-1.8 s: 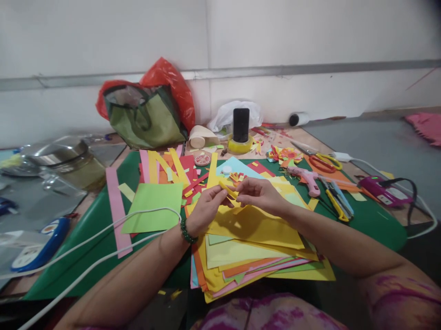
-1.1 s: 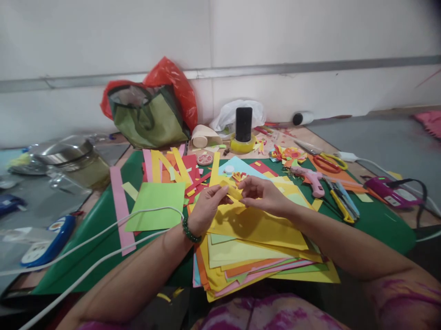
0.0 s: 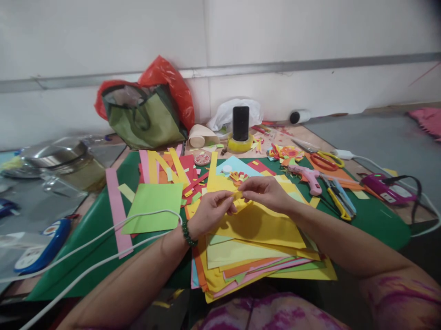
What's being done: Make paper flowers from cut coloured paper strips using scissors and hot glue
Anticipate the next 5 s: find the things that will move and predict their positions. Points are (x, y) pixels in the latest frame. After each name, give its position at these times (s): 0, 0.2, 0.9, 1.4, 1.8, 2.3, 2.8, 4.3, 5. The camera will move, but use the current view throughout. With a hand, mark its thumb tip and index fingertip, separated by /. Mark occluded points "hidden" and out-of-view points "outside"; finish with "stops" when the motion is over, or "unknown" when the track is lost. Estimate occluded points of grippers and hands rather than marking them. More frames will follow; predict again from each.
orange and yellow scissors: (320, 157) (320, 157) (320, 157) (320, 157) (320, 157) (320, 157) (320, 157) (324, 154) (312, 226)
left hand: (241, 197)/(237, 205) (236, 191)/(240, 202) (241, 197)/(237, 201) (238, 194)/(234, 197) (237, 193)/(234, 198) (237, 195)/(234, 196) (234, 190)/(231, 188) (232, 190)/(228, 192) (238, 199)/(232, 199)
right hand: (239, 196)/(239, 192) (240, 195)/(240, 195) (241, 193)/(240, 191) (240, 194)/(240, 190) (240, 192)/(240, 189) (333, 142)/(326, 142) unknown

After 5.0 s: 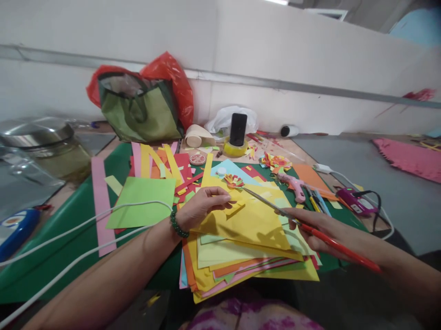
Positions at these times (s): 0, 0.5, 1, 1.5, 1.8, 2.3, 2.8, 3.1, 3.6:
orange and yellow scissors: (303, 225) (298, 239) (297, 240) (297, 239) (317, 180) (302, 162) (303, 169) stops
left hand: (235, 198)/(228, 199) (237, 207)/(232, 206) (238, 206)/(233, 208) (237, 205)/(232, 207) (236, 202)/(232, 201) (233, 198)/(230, 195) (233, 200)/(229, 195) (235, 203)/(229, 196) (233, 195)/(232, 196)
right hand: (304, 245)/(277, 214) (298, 254)/(271, 226) (297, 251)/(273, 227) (294, 252)/(272, 233) (300, 180)/(299, 177) (296, 163)/(298, 159) (236, 194)/(238, 190) (231, 204)/(233, 203) (228, 204)/(233, 198)

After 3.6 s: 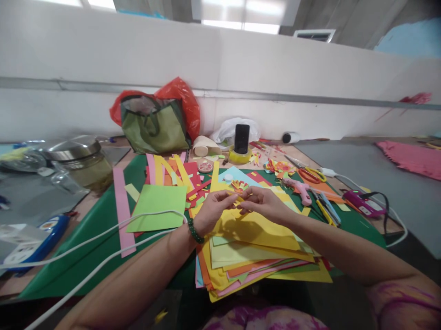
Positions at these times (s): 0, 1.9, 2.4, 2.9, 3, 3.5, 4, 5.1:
orange and yellow scissors: (306, 171) hidden (305, 168) (315, 169) (334, 167) (317, 195) (287, 210) (253, 191)
right hand: (239, 205)/(242, 201) (277, 164)/(275, 166) (304, 173)/(305, 170) (313, 163)/(313, 161) (335, 169)/(335, 164) (326, 205)/(293, 192) (280, 218)/(269, 209) (243, 206)/(233, 189)

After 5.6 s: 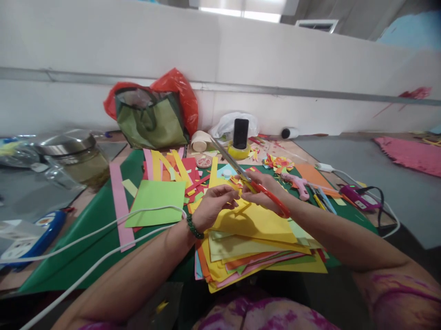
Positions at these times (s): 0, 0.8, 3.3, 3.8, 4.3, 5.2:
small yellow paper strip: (239, 195) (233, 190) (234, 204) (241, 201) (240, 207) (243, 209)
orange and yellow scissors: (253, 183) (278, 210) (304, 211) (313, 161) (313, 163) (315, 169)
left hand: (243, 192)/(237, 195) (237, 186)/(231, 190) (233, 207)/(234, 215) (242, 199)/(237, 202) (244, 204)/(241, 211) (249, 209)/(247, 215)
right hand: (240, 195)/(234, 180) (276, 223)/(256, 202) (294, 217)/(278, 208) (311, 158)/(314, 155) unknown

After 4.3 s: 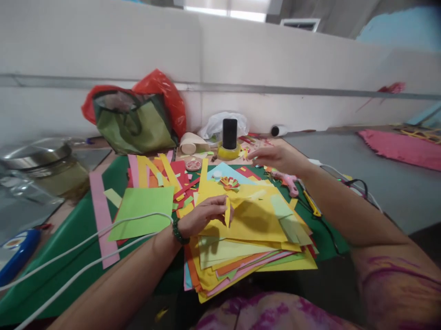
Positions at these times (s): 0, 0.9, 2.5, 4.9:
small yellow paper strip: (227, 212) (231, 214) (260, 206) (258, 204)
left hand: (231, 209)/(229, 215) (236, 214)/(235, 219) (255, 215)/(257, 215) (253, 218)/(256, 214)

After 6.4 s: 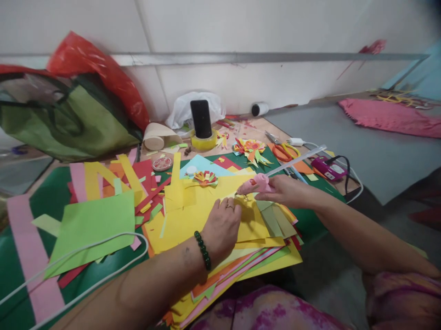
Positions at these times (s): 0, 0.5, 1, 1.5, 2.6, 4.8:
small yellow paper strip: (236, 199) (237, 200) (236, 198) (240, 192) (241, 196) (230, 191)
pink hot glue gun: (256, 185) (258, 187) (255, 186) (288, 160) (258, 167) (244, 169)
left hand: (233, 220)/(237, 216) (234, 220)/(237, 215) (234, 221)/(236, 215) (235, 199)/(235, 208) (240, 198)/(239, 211) (228, 190)/(227, 192)
right hand: (255, 196)/(275, 199) (253, 196)/(277, 196) (254, 197)/(277, 198) (261, 183)/(270, 181) (242, 194)/(245, 185) (234, 183)/(244, 179)

